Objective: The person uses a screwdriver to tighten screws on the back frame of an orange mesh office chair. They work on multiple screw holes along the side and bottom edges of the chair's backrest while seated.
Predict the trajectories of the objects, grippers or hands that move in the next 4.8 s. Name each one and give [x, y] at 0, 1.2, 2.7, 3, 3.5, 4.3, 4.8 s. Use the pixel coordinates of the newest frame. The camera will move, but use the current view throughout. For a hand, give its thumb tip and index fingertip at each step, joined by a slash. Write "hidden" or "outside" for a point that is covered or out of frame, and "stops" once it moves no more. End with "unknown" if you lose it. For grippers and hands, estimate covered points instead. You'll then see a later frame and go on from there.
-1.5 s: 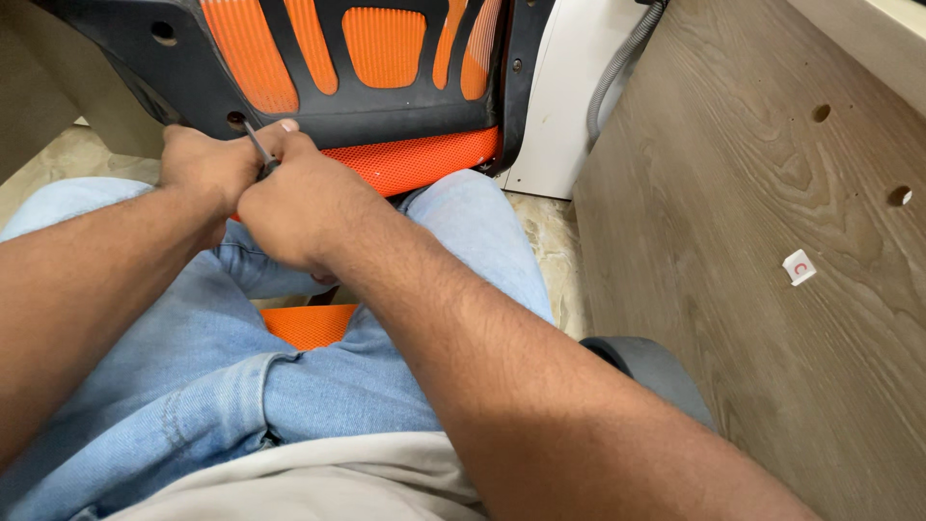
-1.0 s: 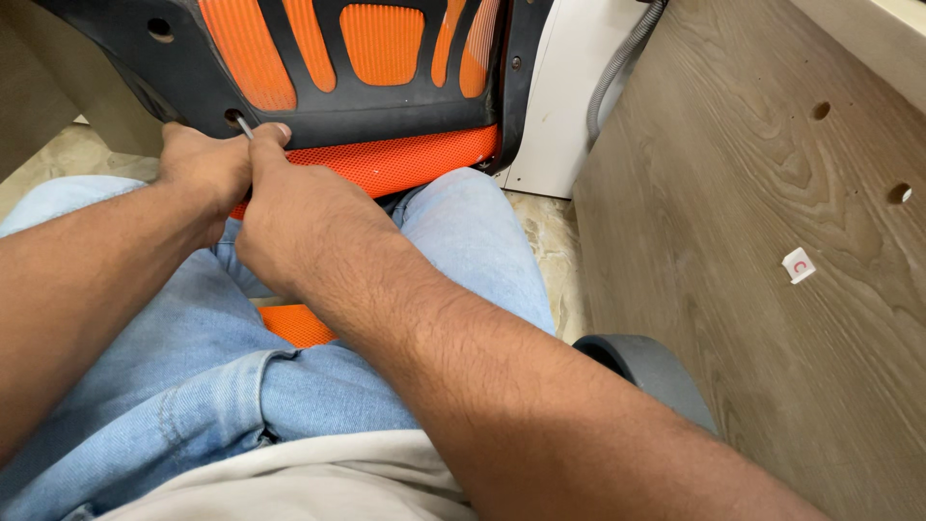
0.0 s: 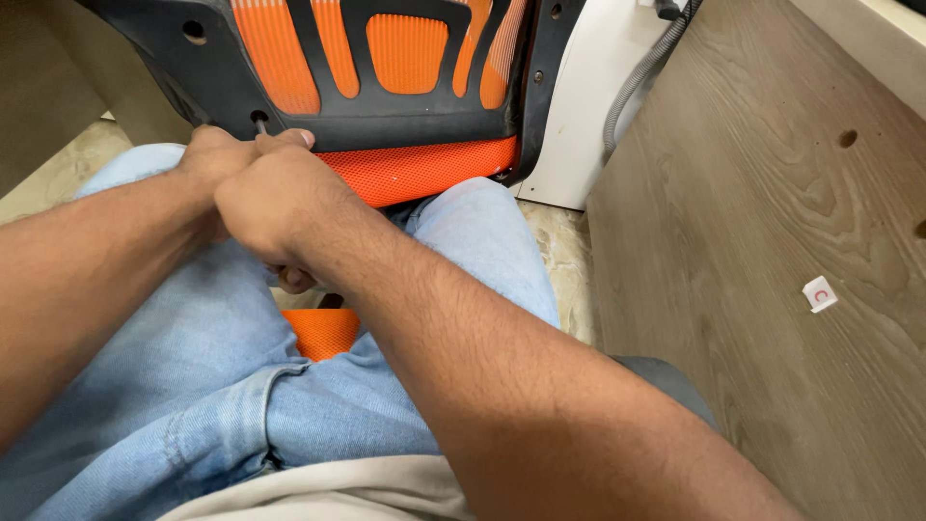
black and red screwdriver: [263, 133] hidden [262, 220] [258, 188] [253, 136] [276, 180] [263, 140]
right hand: [267, 240]/[269, 246] [261, 197]/[267, 196] [236, 134]/[221, 165] [276, 195]/[290, 208] [240, 219]/[258, 231] [268, 151]/[264, 168] [265, 215]/[296, 172]

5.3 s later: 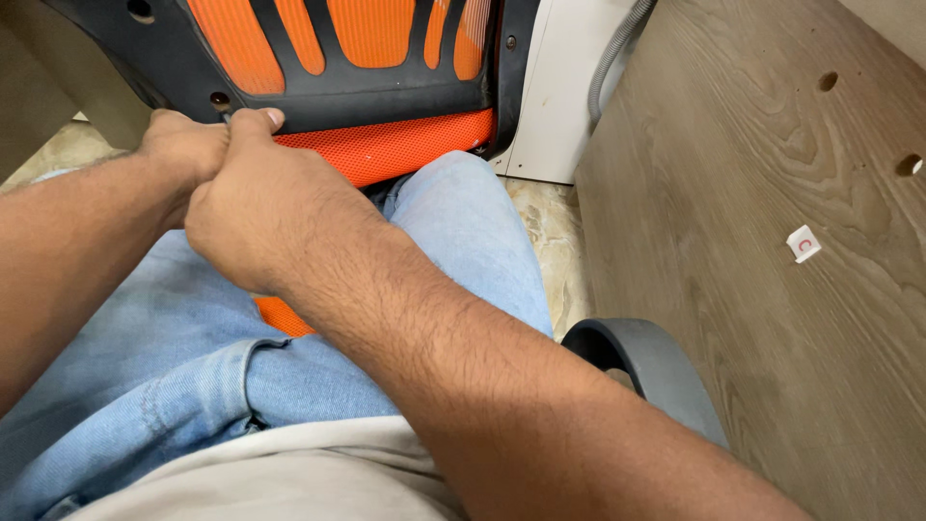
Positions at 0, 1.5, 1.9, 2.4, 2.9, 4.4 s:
black and red screwdriver: [227, 120] [226, 149] [219, 159] [212, 152] [228, 151] [231, 132]
left hand: [271, 114]/[232, 152] [267, 106]/[246, 147] [260, 99]/[236, 144] [261, 108]/[231, 155] [273, 110]/[229, 157] [271, 123]/[260, 153]
right hand: [243, 222]/[256, 196] [194, 170]/[230, 153] [201, 192]/[251, 146] [202, 206]/[269, 125] [212, 193]/[216, 173] [219, 204]/[263, 144]

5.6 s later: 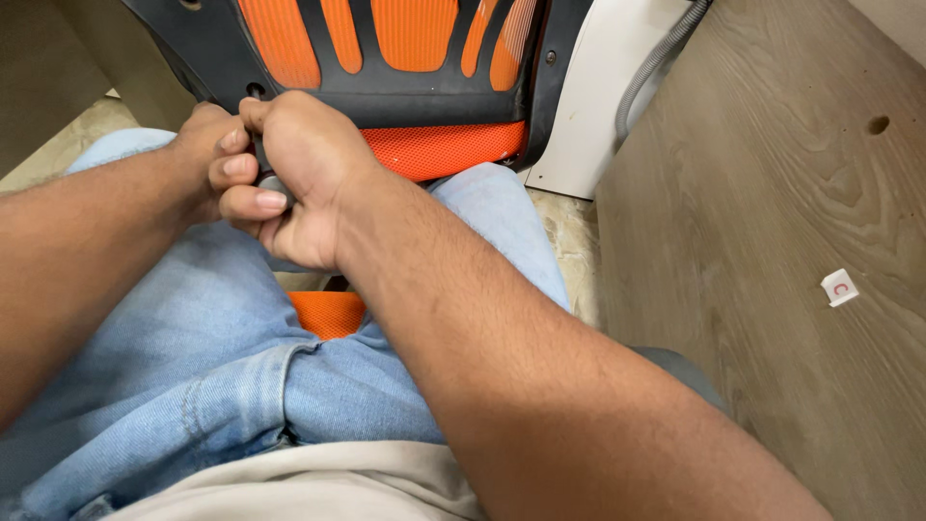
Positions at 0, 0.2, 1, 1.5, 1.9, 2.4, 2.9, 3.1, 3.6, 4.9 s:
black and red screwdriver: [265, 162] [264, 125] [262, 108] [287, 155] [278, 142] [280, 146] [292, 175] [274, 119] [275, 120] [285, 144]
left hand: [292, 115]/[273, 151] [294, 110]/[275, 146] [300, 106]/[281, 138] [308, 120]/[287, 152] [306, 120]/[286, 151] [316, 122]/[275, 152] [311, 118]/[286, 158] [301, 126]/[254, 156] [310, 126]/[277, 150] [312, 113]/[299, 157]
right hand: [244, 111]/[239, 136] [251, 162]/[250, 159] [244, 177]/[278, 143] [257, 187]/[271, 211] [281, 191]/[287, 208] [266, 179]/[258, 186] [300, 133]/[269, 144] [285, 146]/[276, 181] [242, 149]/[262, 179] [282, 168]/[292, 217]

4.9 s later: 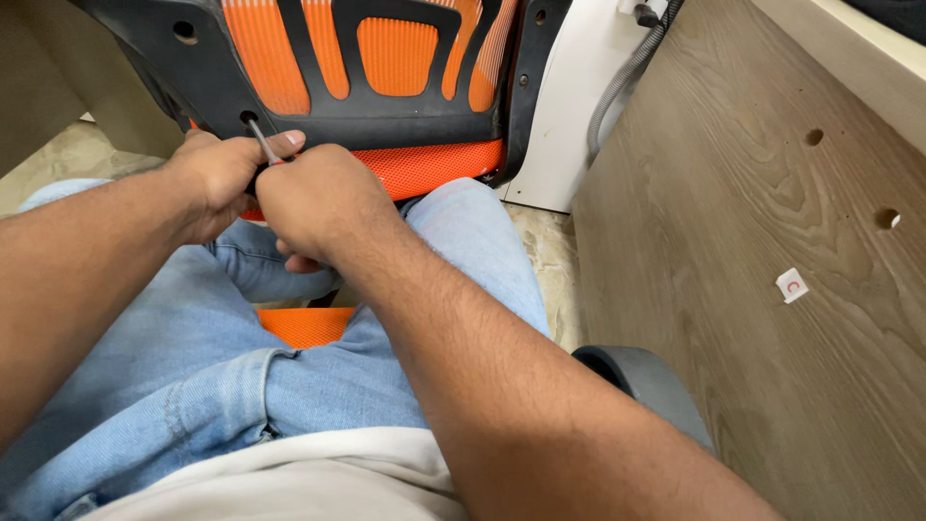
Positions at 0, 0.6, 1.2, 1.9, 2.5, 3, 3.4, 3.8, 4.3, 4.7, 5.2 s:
black and red screwdriver: [273, 159] [265, 145] [275, 176] [278, 161] [255, 161] [271, 157] [261, 161] [272, 157] [286, 157] [293, 163] [303, 169]
left hand: [297, 131]/[284, 172] [299, 137]/[278, 172] [300, 141]/[280, 174] [293, 136]/[279, 158] [297, 134]/[270, 161] [292, 138]/[266, 163] [291, 137]/[266, 162] [297, 139]/[273, 158] stops
right hand: [271, 181]/[280, 228] [270, 159]/[263, 196] [257, 191]/[270, 203] [278, 209]/[303, 194] [222, 192]/[262, 199] [265, 193]/[284, 169] [234, 197]/[239, 214] [284, 190]/[288, 232] [289, 164]/[312, 190] [303, 173]/[333, 199] [313, 159]/[337, 188]

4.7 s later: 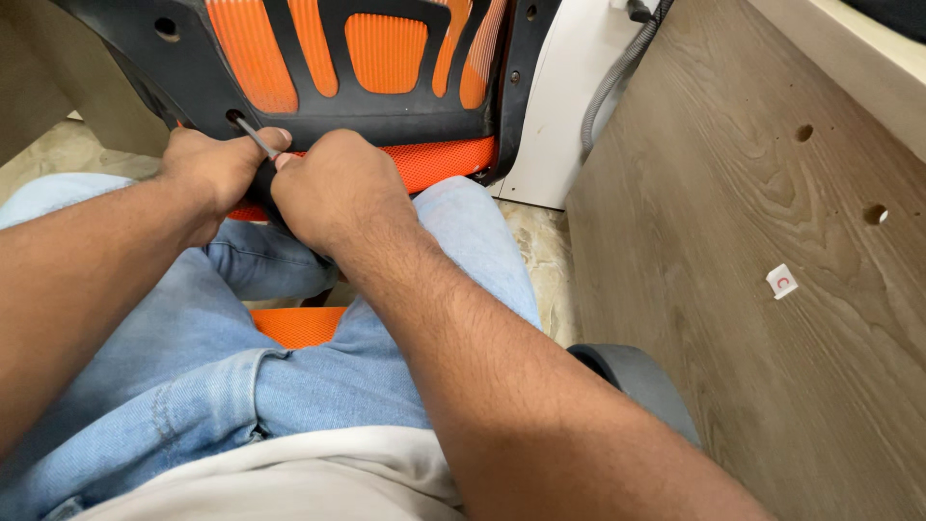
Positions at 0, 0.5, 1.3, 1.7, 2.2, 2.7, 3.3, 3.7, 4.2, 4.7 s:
black and red screwdriver: [275, 156] [285, 163] [253, 138] [274, 168] [254, 142] [261, 152] [244, 140] [267, 178] [272, 200] [339, 195]
left hand: [281, 139]/[260, 152] [281, 136]/[260, 153] [273, 131]/[255, 150] [275, 142]/[261, 164] [277, 134]/[261, 161] [186, 51]/[255, 101] [155, 50]/[229, 106] [151, 45]/[227, 109] [226, 88]/[243, 152] [195, 67]/[152, 109]
right hand: [284, 167]/[317, 194] [295, 153]/[321, 182] [245, 141]/[290, 126] [260, 139]/[240, 144] [271, 179]/[273, 197] [258, 193]/[259, 211] [244, 192]/[252, 183] [257, 145]/[237, 148] [246, 158]/[234, 185] [315, 146]/[308, 165]

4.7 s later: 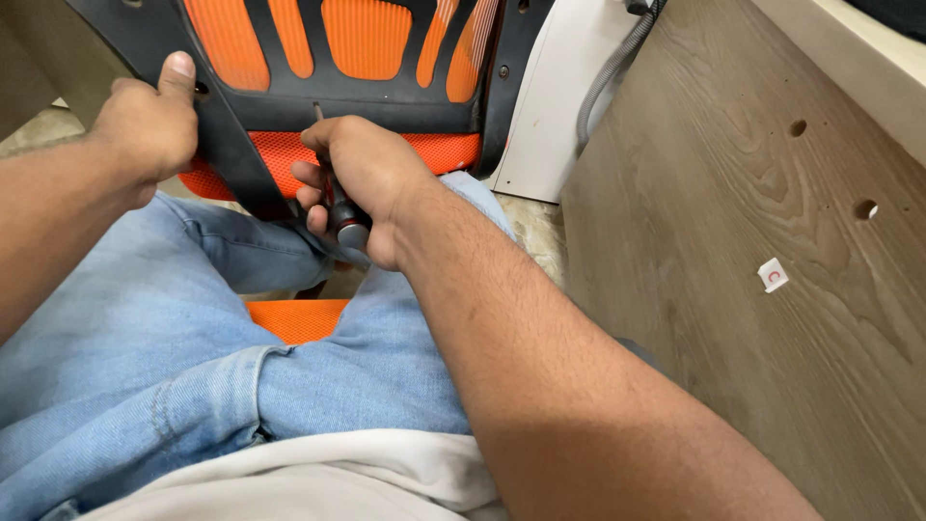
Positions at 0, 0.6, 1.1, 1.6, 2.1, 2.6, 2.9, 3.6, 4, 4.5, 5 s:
black and red screwdriver: [334, 185] [350, 190] [400, 194] [435, 186] [475, 158] [474, 165] [472, 169] [452, 188] [454, 185] [444, 192] [442, 186]
orange mesh office chair: [354, 81] [320, 81] [287, 71] [280, 66] [287, 74] [302, 79] [297, 67] [284, 58] [277, 66] stops
left hand: [186, 48]/[140, 90] [148, 44]/[75, 17] [377, 113]/[381, 138] [347, 81]/[357, 151] [360, 111]/[365, 140] [374, 127]/[380, 153] [371, 117]/[381, 135] [363, 109]/[374, 151] [356, 119]/[366, 162] [361, 157]/[330, 202] [424, 138]/[397, 85]
right hand: [310, 135]/[303, 153] [328, 138]/[321, 166] [378, 134]/[367, 150] [428, 142]/[413, 164] [468, 105]/[456, 127] [504, 81]/[454, 129] [493, 91]/[447, 131] [447, 116]/[424, 142] [465, 116]/[428, 139] [459, 120]/[418, 147] [461, 114]/[414, 149]

